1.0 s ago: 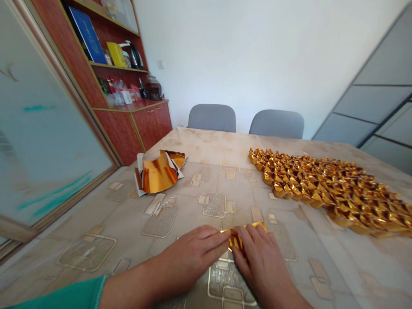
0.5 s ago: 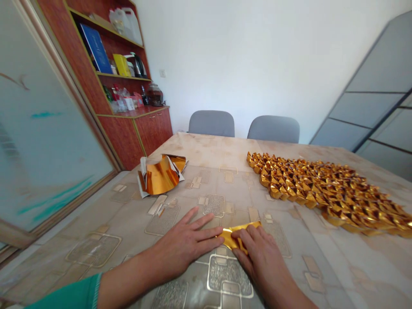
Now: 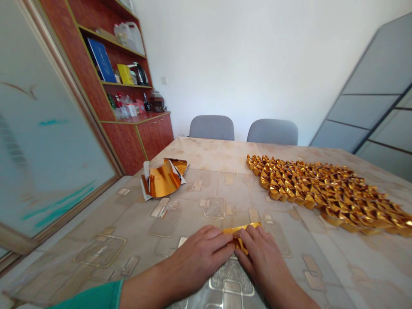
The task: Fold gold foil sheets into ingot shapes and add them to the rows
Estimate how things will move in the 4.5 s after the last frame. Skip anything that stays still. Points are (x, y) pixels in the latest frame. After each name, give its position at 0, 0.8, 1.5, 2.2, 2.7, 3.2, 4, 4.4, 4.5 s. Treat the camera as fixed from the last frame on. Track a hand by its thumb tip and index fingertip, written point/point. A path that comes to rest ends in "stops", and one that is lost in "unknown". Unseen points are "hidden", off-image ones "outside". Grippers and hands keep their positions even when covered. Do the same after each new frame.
gold foil sheet: (239, 233) (241, 235) (241, 238) (240, 235) (233, 222) (223, 240) (223, 233) (220, 236) (220, 236)
left hand: (226, 258)/(238, 249) (219, 249)/(232, 246) (228, 229)/(237, 224) (235, 256)/(239, 232) (223, 224)/(224, 230) (214, 231)/(225, 237) (207, 247)/(205, 252) (205, 245)/(204, 250) (204, 245)/(203, 250)
right hand: (236, 248)/(234, 244) (258, 247)/(255, 256) (247, 239)/(249, 237) (240, 227)/(237, 223) (245, 244)/(236, 221) (231, 258)/(226, 259) (224, 241)/(230, 251) (225, 241)/(229, 248) (224, 240)/(228, 247)

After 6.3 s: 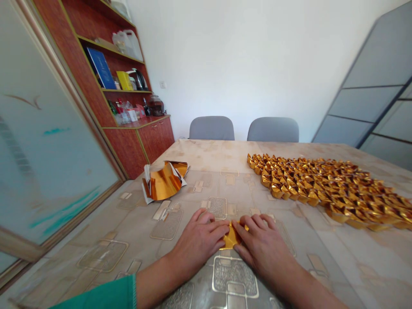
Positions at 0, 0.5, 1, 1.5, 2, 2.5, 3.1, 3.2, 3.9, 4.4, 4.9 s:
gold foil sheet: (231, 236) (233, 233) (235, 229) (237, 233) (235, 238) (232, 234) stops
left hand: (227, 242)/(232, 231) (226, 243)/(232, 230) (222, 226)/(222, 230) (227, 230)/(226, 236) (225, 250)/(229, 248) (224, 244)/(222, 250) (223, 246)/(236, 237) (223, 246)/(235, 237) (223, 245)/(236, 239) (222, 245)/(235, 238) (222, 245)/(234, 242)
right hand: (236, 243)/(234, 230) (246, 224)/(246, 226) (248, 229)/(253, 228) (257, 233)/(248, 236) (247, 246)/(243, 249) (236, 231)/(239, 236) (239, 231)/(241, 235) (239, 230)/(241, 234) (237, 229)/(240, 231) (236, 225)/(240, 229) (236, 227)/(239, 227)

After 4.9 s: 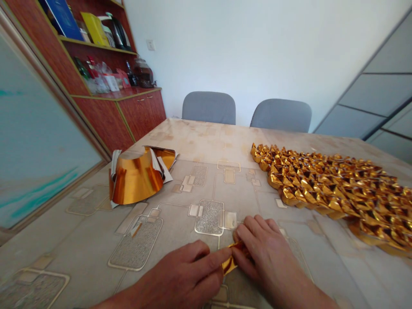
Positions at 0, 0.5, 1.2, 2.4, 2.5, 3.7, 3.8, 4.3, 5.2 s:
gold foil sheet: (231, 257) (227, 258) (233, 250) (245, 249) (233, 236) (241, 247) (246, 257) (243, 248) (246, 269)
left hand: (215, 284)/(234, 279) (211, 285)/(241, 277) (228, 259)/(223, 256) (235, 249)/(232, 253) (233, 241)/(226, 243) (232, 250)/(240, 241) (233, 257)/(246, 249) (235, 250)/(242, 250) (245, 261)/(230, 255)
right hand: (235, 244)/(238, 246) (234, 243)/(238, 246) (237, 255)/(243, 248) (273, 231)/(266, 234) (288, 221)/(264, 222) (272, 248)/(247, 247) (266, 259)/(241, 255) (244, 281)/(247, 257) (251, 287)/(247, 259)

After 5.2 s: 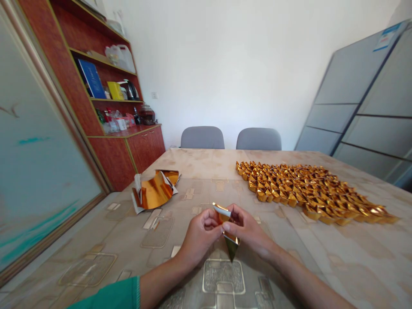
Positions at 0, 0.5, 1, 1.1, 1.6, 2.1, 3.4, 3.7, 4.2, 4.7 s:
gold foil sheet: (227, 227) (234, 243) (224, 226) (223, 221) (221, 218) (218, 222) (217, 220) (216, 214) (219, 215) (219, 216)
left hand: (227, 226)/(219, 226) (233, 238)/(224, 234) (227, 224)/(219, 222) (224, 219)/(217, 217) (219, 215)/(216, 212) (217, 218)/(215, 214) (217, 216)/(215, 213) (219, 217)/(218, 214) (222, 220)/(221, 215) (223, 220)/(220, 216)
right hand: (225, 224)/(227, 222) (223, 223)/(228, 226) (224, 221)/(225, 227) (222, 225)/(227, 229) (225, 220)/(230, 229) (225, 232)/(221, 226) (225, 236)/(220, 231) (225, 226)/(225, 230) (226, 220)/(232, 225) (226, 223)/(228, 226)

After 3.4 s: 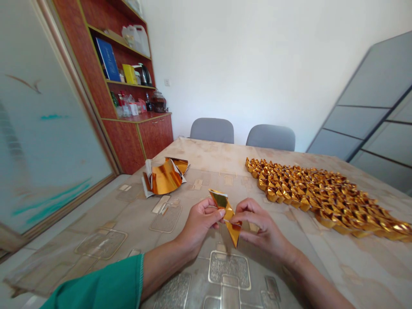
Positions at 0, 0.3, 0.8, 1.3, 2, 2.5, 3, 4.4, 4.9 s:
left hand: (228, 210)/(224, 207) (230, 211)/(227, 208) (233, 215)/(231, 210) (234, 215)/(230, 210) (236, 219)/(234, 212) (232, 214)/(229, 210) (232, 216)/(230, 213) (229, 217)/(224, 206) (231, 214)/(220, 210)
right hand: (235, 231)/(230, 225) (236, 221)/(235, 225) (236, 215)/(242, 221) (235, 218)/(238, 221) (236, 220)/(242, 222) (238, 216)/(239, 219) (232, 219)/(239, 219) (231, 219)/(236, 230) (233, 215)/(238, 228)

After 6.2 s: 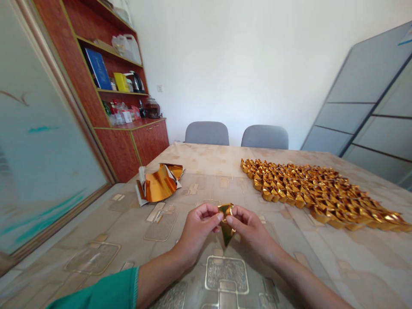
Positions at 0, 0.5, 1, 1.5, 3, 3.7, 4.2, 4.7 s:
gold foil sheet: (226, 221) (225, 218) (225, 220) (225, 222) (226, 210) (226, 212) (227, 213) (223, 211)
right hand: (228, 217)/(231, 224) (233, 213)/(229, 212) (229, 233)/(223, 229) (228, 236)/(222, 236) (230, 218)/(233, 213) (230, 216)/(234, 215) (226, 220)/(234, 219) (231, 219)/(232, 220)

